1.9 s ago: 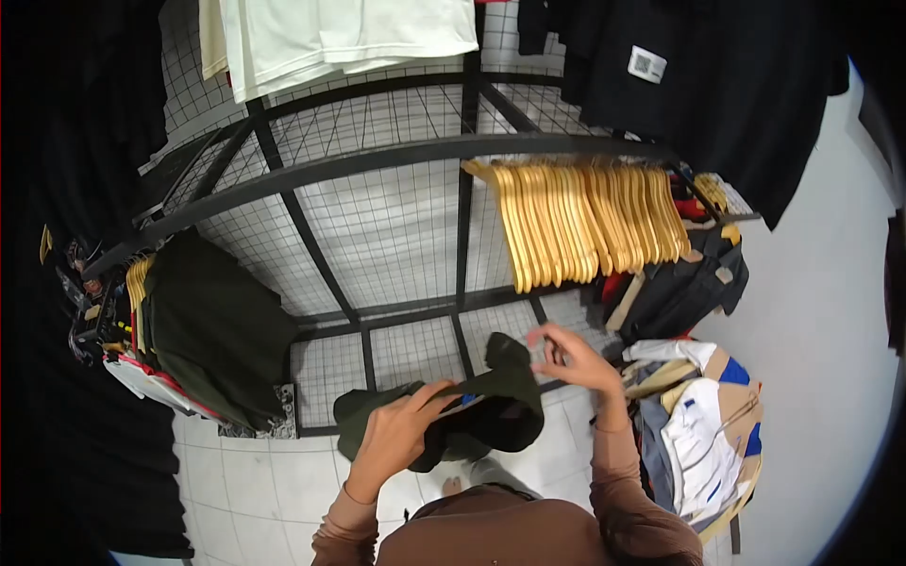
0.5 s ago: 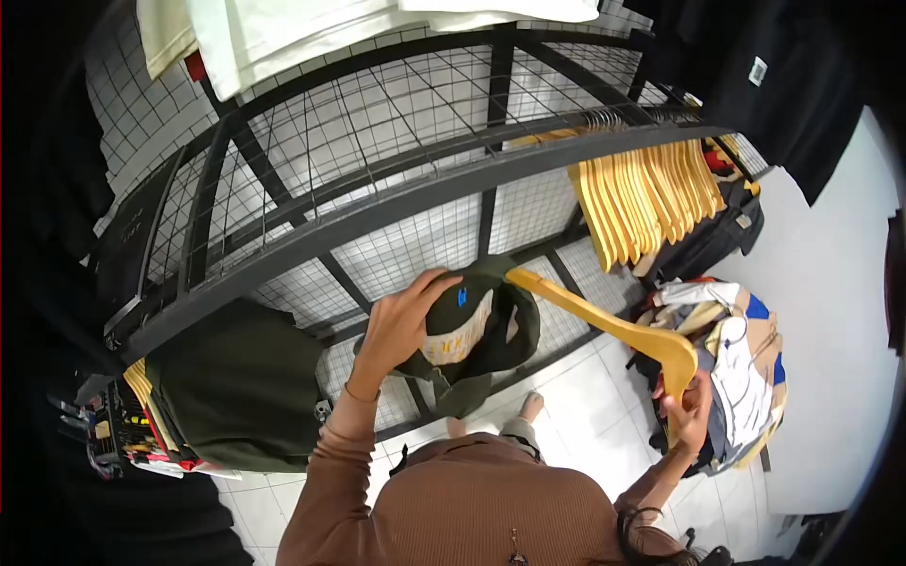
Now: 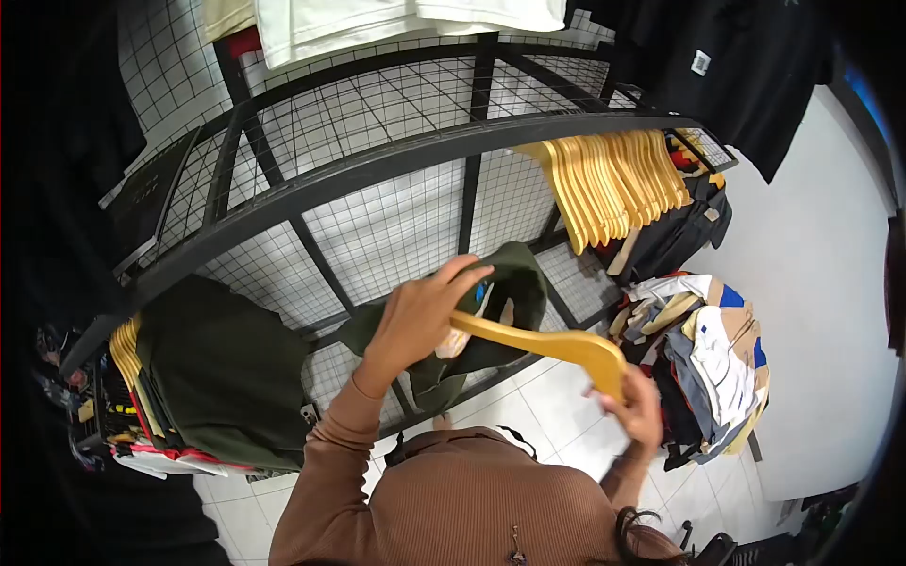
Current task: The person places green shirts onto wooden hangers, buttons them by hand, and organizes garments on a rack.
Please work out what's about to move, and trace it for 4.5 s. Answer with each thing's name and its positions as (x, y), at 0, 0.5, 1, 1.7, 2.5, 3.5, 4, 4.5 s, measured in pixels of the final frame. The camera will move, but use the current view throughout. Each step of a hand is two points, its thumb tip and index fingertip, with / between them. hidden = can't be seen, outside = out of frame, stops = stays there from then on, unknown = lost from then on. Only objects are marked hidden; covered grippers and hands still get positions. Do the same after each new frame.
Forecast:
dark green collared shirt: (474, 323) (480, 368) (514, 449) (446, 386) (466, 367) (367, 314) (405, 287) (417, 299)
wooden hanger: (587, 350) (607, 408) (581, 433) (454, 306) (418, 310) (388, 222) (401, 216) (401, 216)
left hand: (445, 303)/(488, 270) (600, 464)/(634, 433) (566, 466)/(569, 425) (419, 327)/(411, 279) (403, 337)/(383, 306) (378, 250)/(352, 227) (401, 351)/(400, 337) (415, 359)/(415, 348)
right hand: (602, 397)/(606, 363) (594, 448)/(610, 417) (593, 461)/(589, 448) (596, 444)/(583, 426) (435, 415)/(436, 395) (386, 154)/(403, 181) (442, 348)/(444, 351) (436, 332)/(434, 331)

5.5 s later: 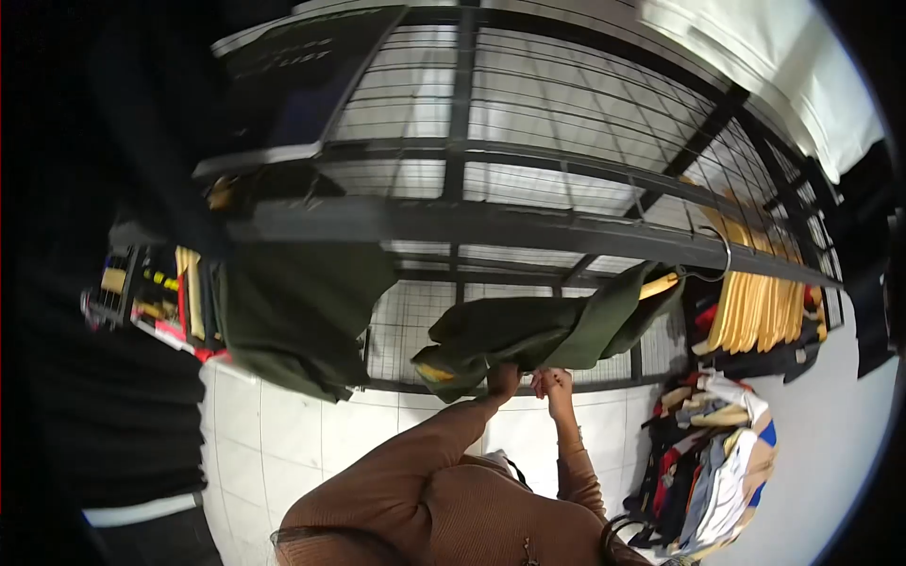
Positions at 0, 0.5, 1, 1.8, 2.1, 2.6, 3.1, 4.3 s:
dark green collared shirt: (545, 333) (542, 316) (569, 334) (606, 351) (568, 334) (568, 328) (567, 346) (579, 321)
wooden hanger: (658, 286) (658, 286) (658, 286) (653, 284) (609, 265) (611, 266) (629, 279) (586, 255)
left hand: (525, 372)/(516, 370) (517, 371)/(509, 373) (524, 390)/(514, 384) (496, 393)/(539, 345) (467, 413)/(517, 354) (452, 405)/(497, 347) (436, 358)/(484, 309) (483, 267)/(489, 235)
right hand: (545, 368)/(538, 376) (564, 375)/(557, 384) (610, 391)/(596, 402) (529, 372)/(549, 352) (477, 347)/(494, 340) (468, 332)/(491, 311) (660, 375)/(661, 362) (658, 336)/(664, 324)

